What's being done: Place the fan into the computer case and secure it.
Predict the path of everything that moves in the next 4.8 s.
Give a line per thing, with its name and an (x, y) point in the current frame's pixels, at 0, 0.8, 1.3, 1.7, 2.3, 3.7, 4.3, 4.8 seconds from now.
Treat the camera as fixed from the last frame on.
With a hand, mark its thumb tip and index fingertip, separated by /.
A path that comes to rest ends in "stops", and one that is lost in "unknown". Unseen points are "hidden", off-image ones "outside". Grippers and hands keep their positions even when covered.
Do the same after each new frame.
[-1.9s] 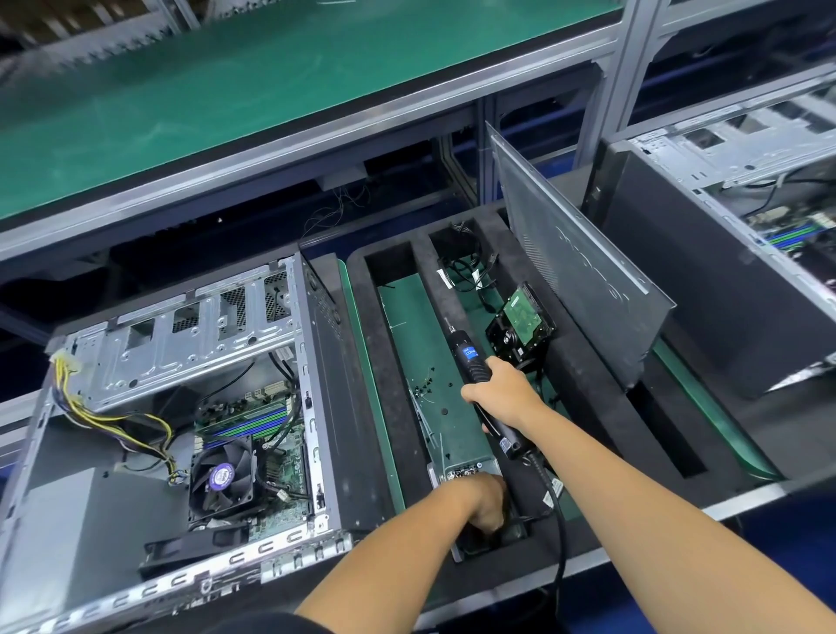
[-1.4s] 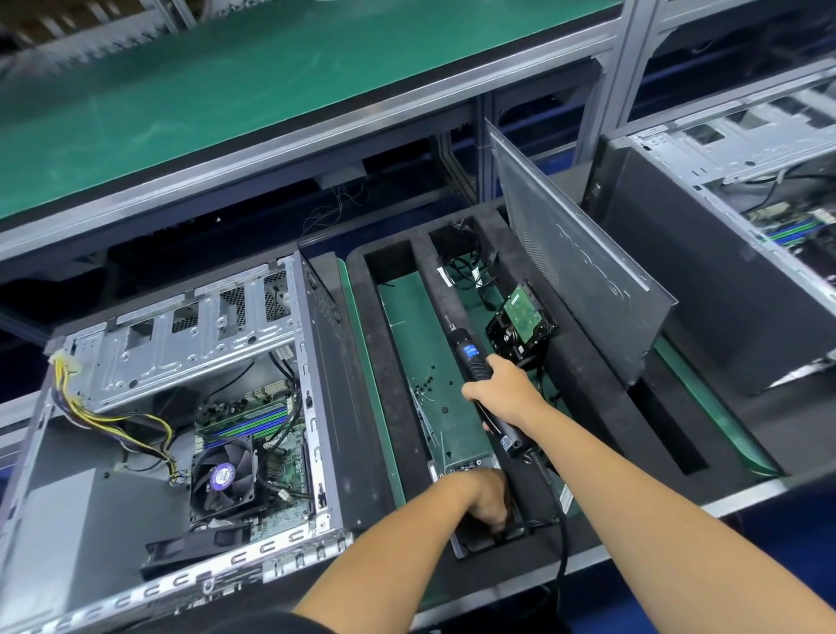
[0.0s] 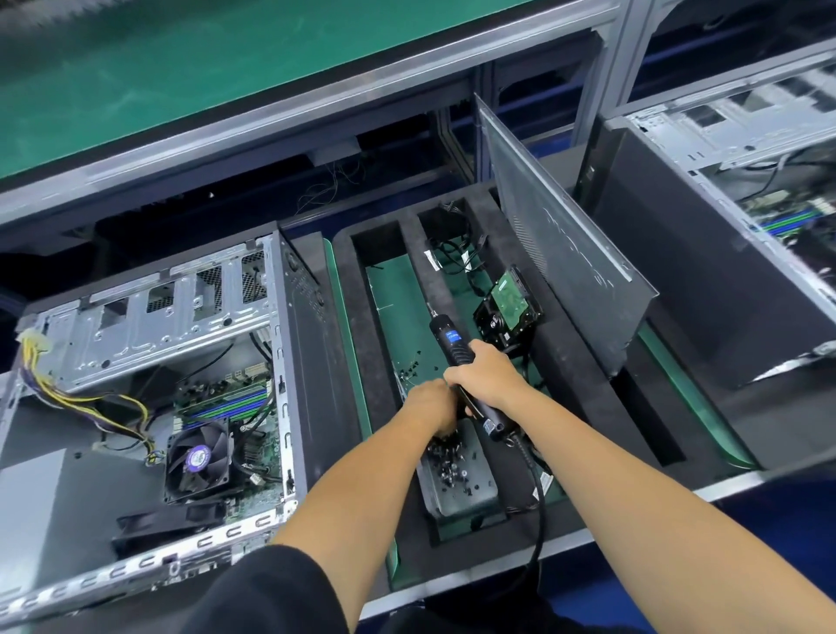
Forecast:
clear plastic screw tray: (456, 471) (434, 389) stops
left hand: (439, 412)/(444, 398) (414, 343)/(420, 336) (431, 384)/(434, 372) (448, 397)/(447, 383) (425, 370)/(427, 370) (423, 370)/(431, 371) (426, 374)/(433, 371) (434, 378)/(445, 375)

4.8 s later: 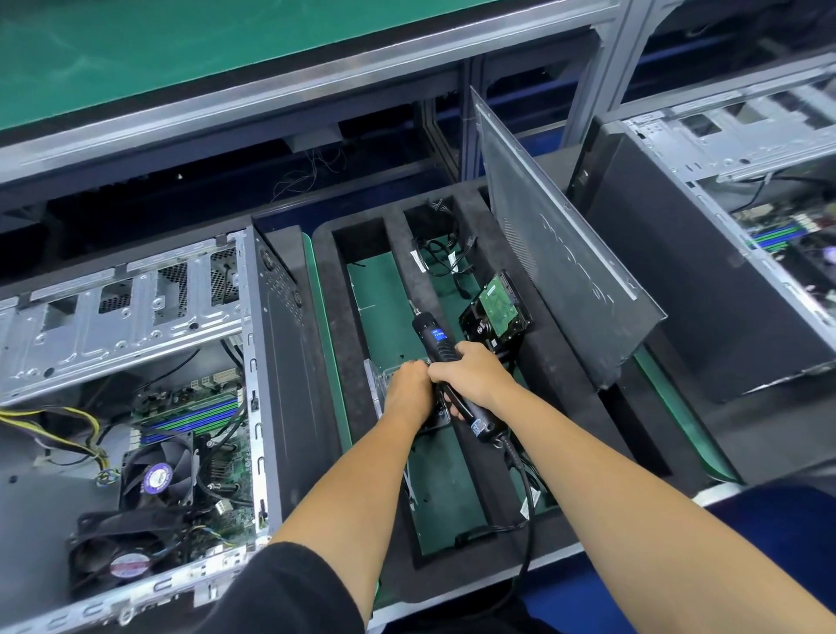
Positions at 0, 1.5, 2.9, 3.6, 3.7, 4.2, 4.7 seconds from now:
black electric screwdriver: (453, 373) (457, 372) (456, 371) (455, 370) (455, 370) (456, 373) (402, 378)
left hand: (419, 385)/(429, 382) (405, 354)/(402, 355) (425, 381)/(425, 379) (413, 372)/(411, 369) (408, 360)/(406, 356) (393, 333)/(398, 342) (323, 287)/(335, 283)
right hand: (430, 373)/(443, 368) (434, 372)/(444, 368) (435, 375)/(443, 369) (436, 373)/(443, 369) (436, 374)/(443, 368) (433, 373)/(442, 370) (356, 391)/(379, 379)

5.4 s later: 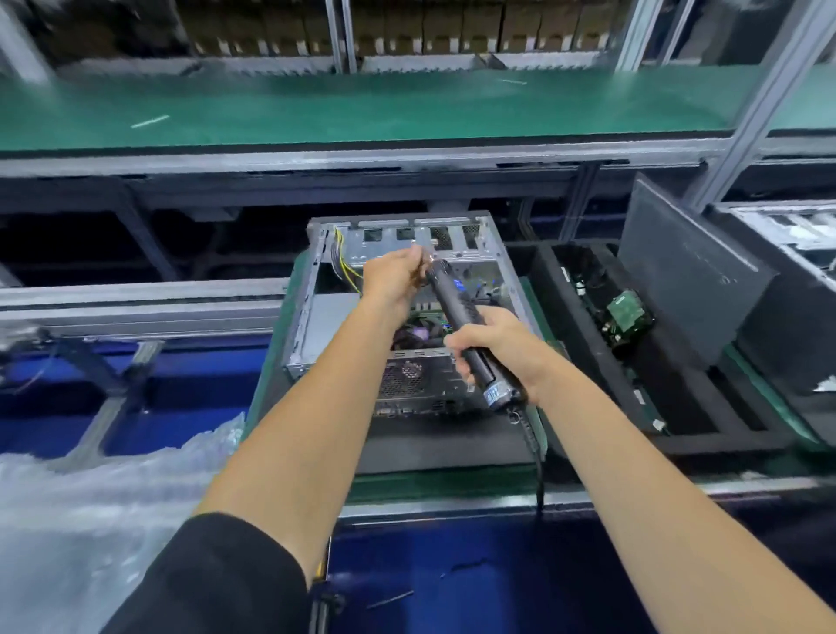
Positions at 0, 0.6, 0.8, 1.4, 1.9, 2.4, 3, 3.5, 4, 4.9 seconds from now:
black electric screwdriver: (472, 332) (468, 364) (469, 375) (462, 390) (474, 381) (467, 381) (472, 377) (485, 367) (487, 388) (490, 477)
left hand: (420, 257)/(426, 255) (422, 265)/(416, 274) (413, 275)/(418, 282) (421, 277)/(421, 285) (426, 279)/(424, 287) (421, 280)/(417, 288) (429, 278)/(433, 292) (428, 328)/(419, 331) (395, 334)/(400, 348) (426, 340)/(413, 345)
right hand: (445, 343)/(457, 334) (440, 378)/(451, 362) (441, 389)/(453, 371) (435, 405)/(444, 381) (444, 398)/(456, 378) (439, 400)/(451, 375) (445, 396)/(452, 369) (457, 383)/(463, 357) (460, 407)/(467, 385) (463, 500)/(478, 474)

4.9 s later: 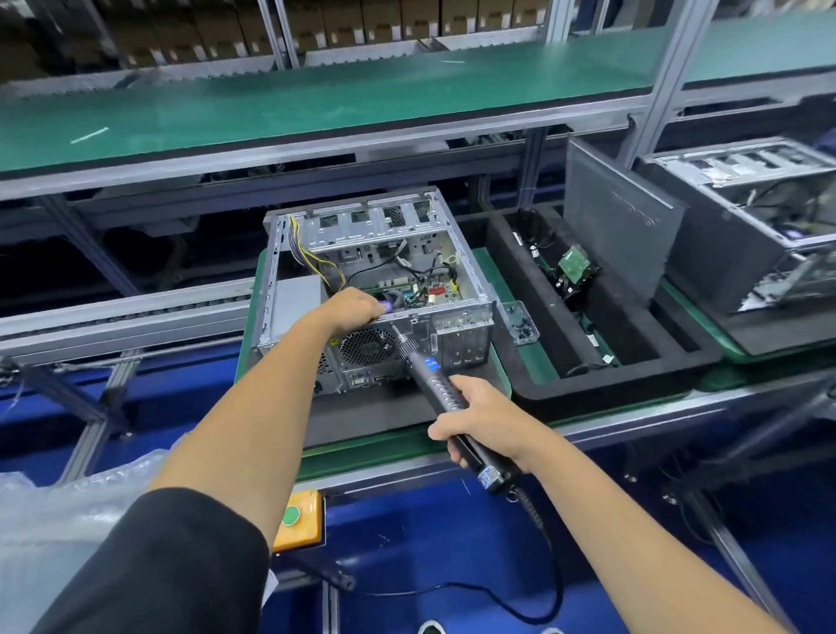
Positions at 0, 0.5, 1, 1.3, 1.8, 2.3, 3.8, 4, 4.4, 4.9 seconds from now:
black electric screwdriver: (451, 408) (447, 411) (445, 409) (445, 410) (449, 408) (450, 407) (464, 348) (506, 305) (566, 293) (571, 288)
left hand: (387, 306)/(375, 312) (382, 305)/(357, 313) (379, 302)/(362, 315) (376, 302)/(365, 317) (373, 303)/(365, 316) (370, 303)/(365, 318) (379, 305)/(375, 316) (392, 260)/(395, 272) (508, 243)/(511, 252) (517, 278)/(526, 275)
right hand: (429, 431)/(440, 407) (424, 431)/(436, 409) (419, 428)/(428, 407) (418, 429)/(430, 409) (423, 426)/(432, 406) (425, 426)/(438, 409) (430, 367)/(442, 348) (468, 305)/(488, 304) (543, 290)/(551, 289) (558, 289)/(558, 285)

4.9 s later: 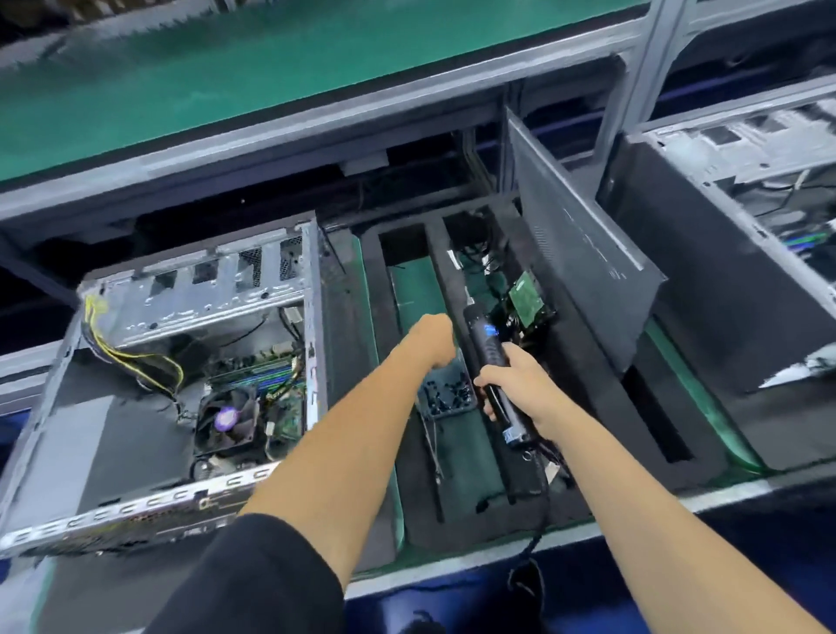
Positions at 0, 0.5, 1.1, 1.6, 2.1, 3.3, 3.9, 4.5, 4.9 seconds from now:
black electric screwdriver: (498, 374) (478, 363) (482, 354) stops
left hand: (434, 343)/(439, 347) (450, 376)/(449, 376) (452, 376)/(453, 374) (439, 349)/(434, 346) (441, 357)/(445, 357) (439, 357)/(441, 356) (441, 378)/(448, 379) (435, 333)/(432, 336) (427, 323)/(438, 324)
right hand: (477, 379)/(482, 365) (464, 374)/(467, 361) (467, 364)/(471, 357) (469, 365)/(473, 355) stops

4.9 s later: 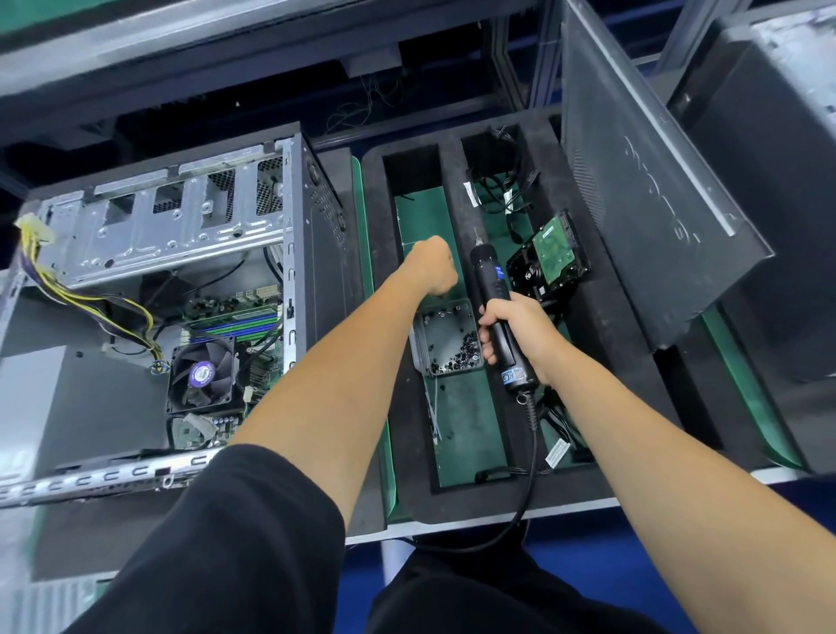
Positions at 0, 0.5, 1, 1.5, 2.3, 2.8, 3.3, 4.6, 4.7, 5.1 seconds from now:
black electric screwdriver: (500, 316) (501, 317) (500, 317) (502, 316) (501, 317) (501, 319) (503, 321) outside outside outside
left hand: (434, 271)/(446, 274) (441, 287)/(442, 293) (430, 297)/(439, 293) (439, 318)/(446, 314) (437, 313)/(449, 315) (450, 282)/(454, 305) (444, 246)/(460, 243) outside/(3, 437) outside outside
right hand: (481, 325)/(485, 310) (482, 324)/(486, 312) (482, 323)/(486, 311) (481, 323)/(485, 312) (480, 325)/(485, 315) (482, 327)/(487, 318) (477, 322)/(483, 316) outside outside outside

